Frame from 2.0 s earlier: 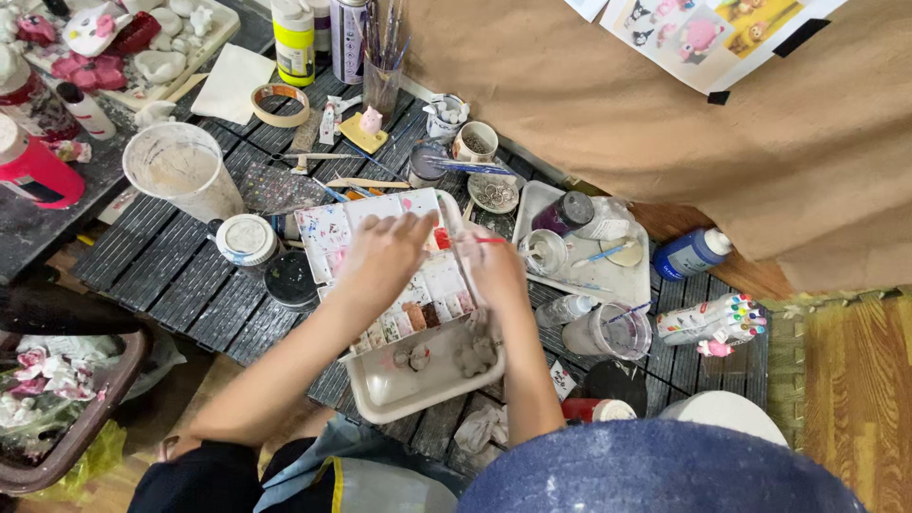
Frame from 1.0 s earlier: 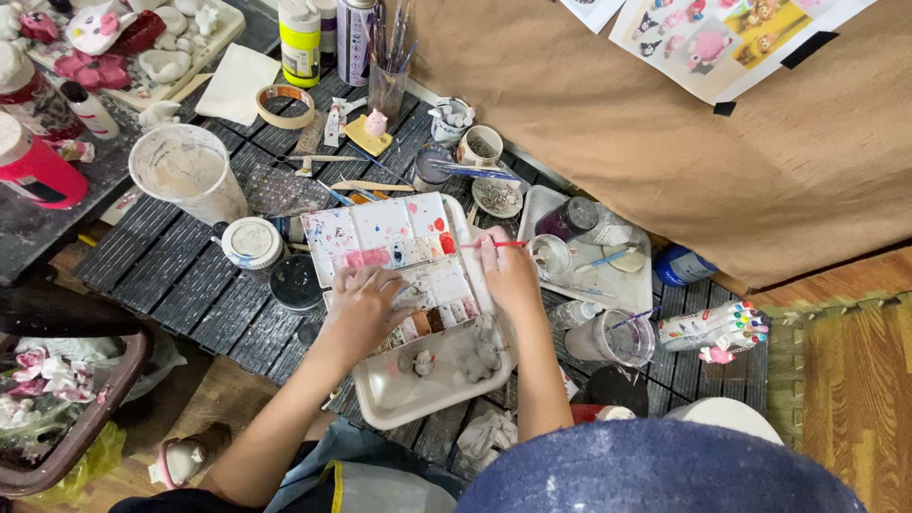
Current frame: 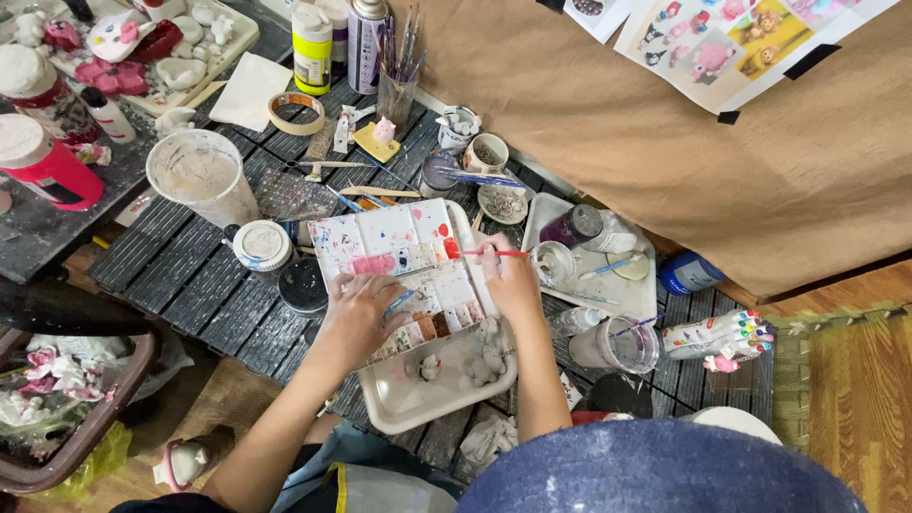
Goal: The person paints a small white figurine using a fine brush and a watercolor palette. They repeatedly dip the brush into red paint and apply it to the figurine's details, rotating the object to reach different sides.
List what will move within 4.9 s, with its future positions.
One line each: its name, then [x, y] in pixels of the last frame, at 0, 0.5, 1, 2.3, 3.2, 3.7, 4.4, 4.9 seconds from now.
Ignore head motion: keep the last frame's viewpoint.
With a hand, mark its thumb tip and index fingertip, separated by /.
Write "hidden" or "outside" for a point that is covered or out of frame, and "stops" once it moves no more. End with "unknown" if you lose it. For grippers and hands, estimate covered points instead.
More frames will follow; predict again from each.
red fine paintbrush: [496, 254] [493, 260] [492, 263] [495, 258] [494, 263] [497, 266] [496, 262] [489, 273]
right hand: [487, 247]/[483, 249] [485, 260]/[484, 253] [477, 258]/[476, 254] [484, 249]/[481, 251] [482, 255]/[484, 252] [483, 256]/[480, 256] [486, 251]/[482, 253] [475, 267]/[479, 256]

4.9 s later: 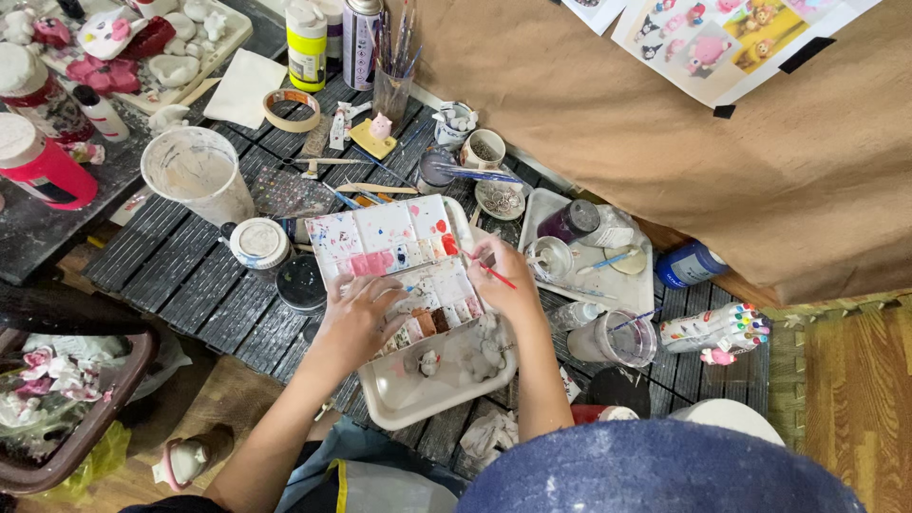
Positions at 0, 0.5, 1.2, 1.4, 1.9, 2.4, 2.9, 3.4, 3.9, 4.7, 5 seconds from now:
red fine paintbrush: [489, 269] [490, 269] [500, 264] [497, 262] [492, 262] [489, 268] [489, 271] [484, 278] [490, 277] [496, 280] [543, 302]
left hand: [405, 322]/[402, 293] [403, 321]/[401, 293] [400, 322]/[399, 298] [400, 321]/[399, 298] [399, 322]/[398, 295] [398, 320]/[398, 295] [400, 320]/[400, 295] [410, 318]/[410, 297] [402, 317]/[406, 307] [400, 315]/[398, 310] [393, 322]/[386, 304]
right hand: [475, 264]/[479, 253] [476, 266]/[477, 255] [486, 254]/[490, 249] [482, 252]/[488, 246] [480, 254]/[483, 250] [474, 260]/[480, 253] [474, 258]/[479, 254] [466, 264]/[472, 258] [471, 260]/[476, 255] [475, 264]/[477, 257] [530, 291]/[532, 287]

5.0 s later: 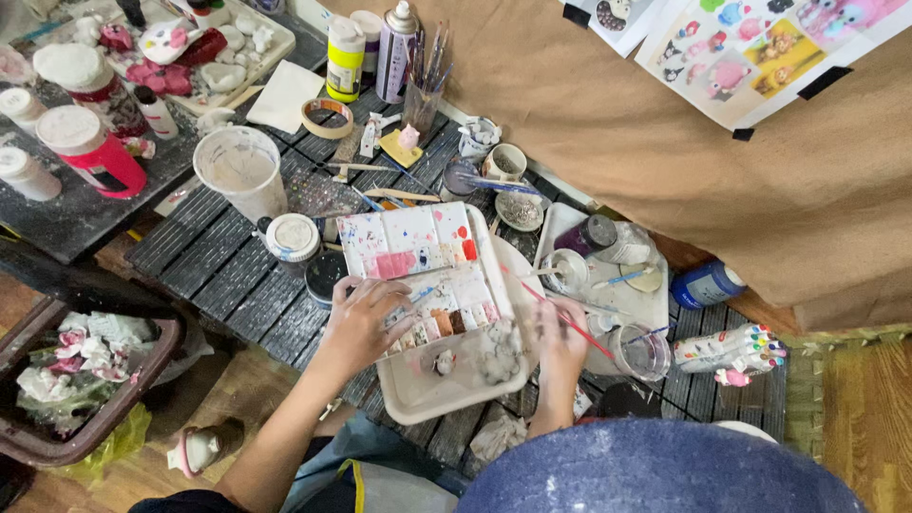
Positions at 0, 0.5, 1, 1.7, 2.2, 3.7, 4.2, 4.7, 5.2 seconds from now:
red fine paintbrush: [560, 316] [560, 385] [555, 400] [550, 371] [541, 368] stops
small white figurine with red and brown details: [443, 363] [443, 363] [457, 367] [466, 375] stops
left hand: [411, 325]/[406, 307] [440, 413]/[439, 376] [450, 384]/[458, 346] [456, 391]/[458, 362] stops
right hand: [548, 304]/[550, 301] [565, 379]/[557, 371] [519, 378]/[521, 374] [543, 366]/[533, 359] [529, 359]/[521, 360] stops

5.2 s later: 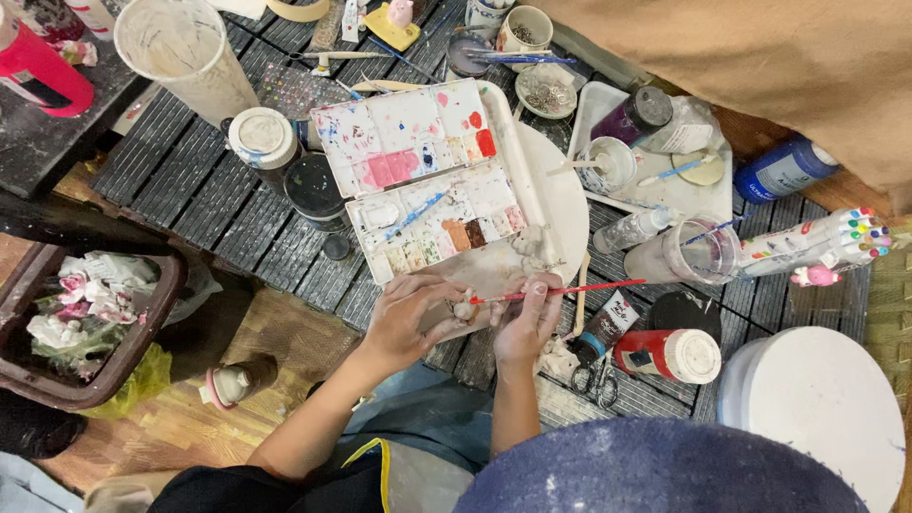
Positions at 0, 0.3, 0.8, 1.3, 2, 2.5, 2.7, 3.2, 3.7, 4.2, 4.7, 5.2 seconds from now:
red fine paintbrush: [559, 291] [559, 291] [562, 291] [571, 291] [579, 271] [567, 302] [560, 302] [559, 302] [570, 300] [586, 198] [530, 152] [515, 173]
left hand: [459, 325]/[459, 292] [459, 327]/[458, 293] [459, 326]/[460, 292] [456, 327]/[456, 294] [448, 310]/[463, 288] [454, 320]/[461, 292] [454, 319]/[460, 294] [454, 318]/[460, 292] [453, 316]/[459, 291] [445, 310]/[449, 282] [443, 316]/[451, 288] [441, 318]/[450, 290]
right hand: [543, 283]/[532, 284] [544, 282]/[533, 282] [553, 282]/[537, 285] [561, 281]/[546, 286] [575, 271]/[555, 274] [555, 299]/[547, 295] [542, 297]/[538, 293] [540, 295]/[536, 291] [551, 295]/[549, 286] [547, 190]/[552, 184] [504, 146]/[510, 140] [491, 164]/[487, 157]

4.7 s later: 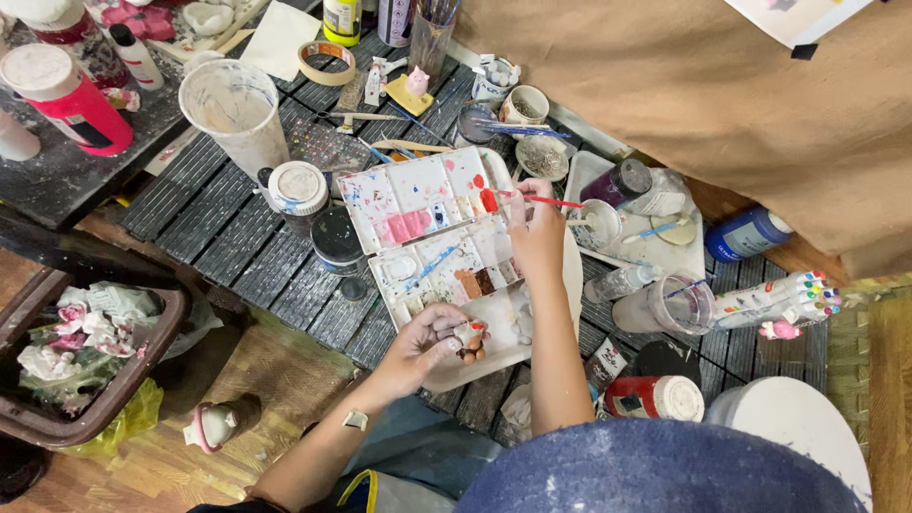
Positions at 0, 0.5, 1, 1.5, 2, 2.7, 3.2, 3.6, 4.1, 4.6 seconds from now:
red fine paintbrush: [539, 200] [525, 217] [550, 238] [555, 328] stops
left hand: [457, 345]/[464, 319] [457, 346]/[463, 320] [456, 343]/[463, 317] [459, 331]/[465, 304] [460, 328]/[462, 299] [461, 328]/[463, 301] [461, 328]/[465, 302] [462, 329]/[464, 300] stops
right hand: [516, 193]/[521, 188] [504, 208]/[501, 202] [527, 217]/[526, 209] [560, 322]/[551, 314] [558, 326]/[546, 314] stops

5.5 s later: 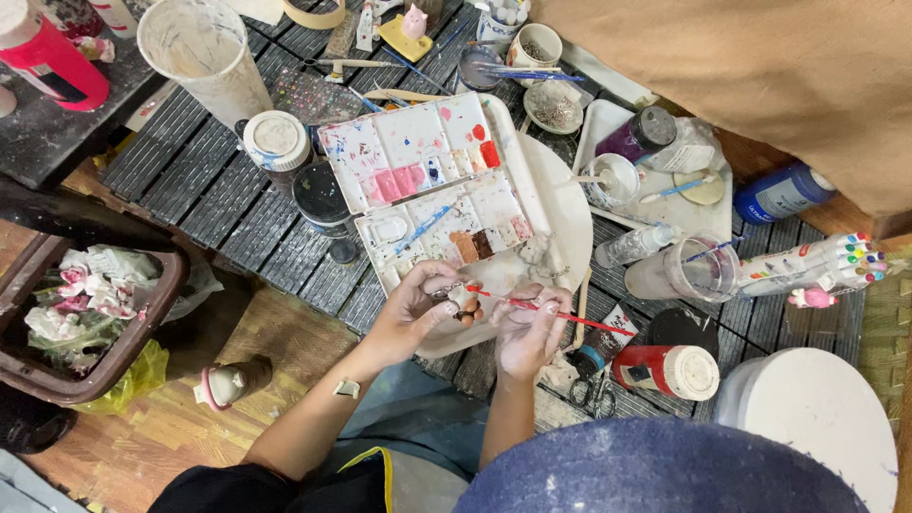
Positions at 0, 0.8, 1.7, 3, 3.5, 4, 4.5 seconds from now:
red fine paintbrush: [554, 312] [557, 313] [554, 313] [558, 325] [556, 327] [557, 332] [562, 349]
left hand: [450, 309]/[453, 271] [451, 307]/[454, 274] [454, 309]/[455, 274] [457, 310]/[456, 270] [456, 311]/[454, 270] [460, 316]/[455, 274] [465, 319]/[456, 277]
right hand: [556, 305]/[542, 297] [559, 303]/[546, 297] [557, 306]/[544, 297] [557, 314]/[546, 301] [550, 320]/[539, 309] [545, 322]/[536, 314] [541, 334]/[535, 323]

